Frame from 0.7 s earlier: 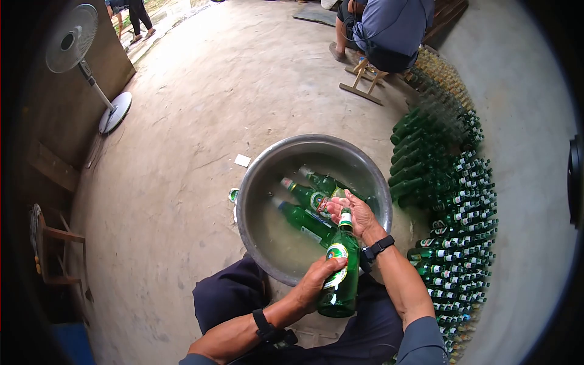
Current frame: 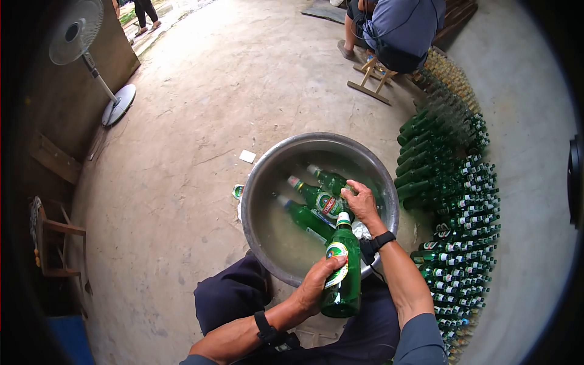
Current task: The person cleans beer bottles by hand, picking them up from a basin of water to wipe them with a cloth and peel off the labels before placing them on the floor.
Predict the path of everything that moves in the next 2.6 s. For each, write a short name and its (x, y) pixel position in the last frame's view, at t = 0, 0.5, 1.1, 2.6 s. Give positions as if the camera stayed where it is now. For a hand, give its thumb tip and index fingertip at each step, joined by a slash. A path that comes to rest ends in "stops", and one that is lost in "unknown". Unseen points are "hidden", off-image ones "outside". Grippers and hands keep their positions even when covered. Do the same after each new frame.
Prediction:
green beer bottle with white-green label: (342, 268) (337, 263) (335, 264) (341, 282)
green beer bottle with yellowish label: (332, 182) (328, 183) (316, 198) (328, 200)
green beer bottle with red-green label: (318, 199) (315, 198) (307, 218) (318, 218)
green beer bottle with blue neck label: (309, 221) (309, 221) (299, 239) (328, 241)
left hand: (342, 256)/(351, 260) (334, 254)/(344, 255) (333, 253)/(341, 255) (336, 268)/(348, 276)
right hand: (343, 188)/(347, 180) (323, 205)/(339, 176) (323, 219)/(328, 189) (342, 213)/(346, 189)

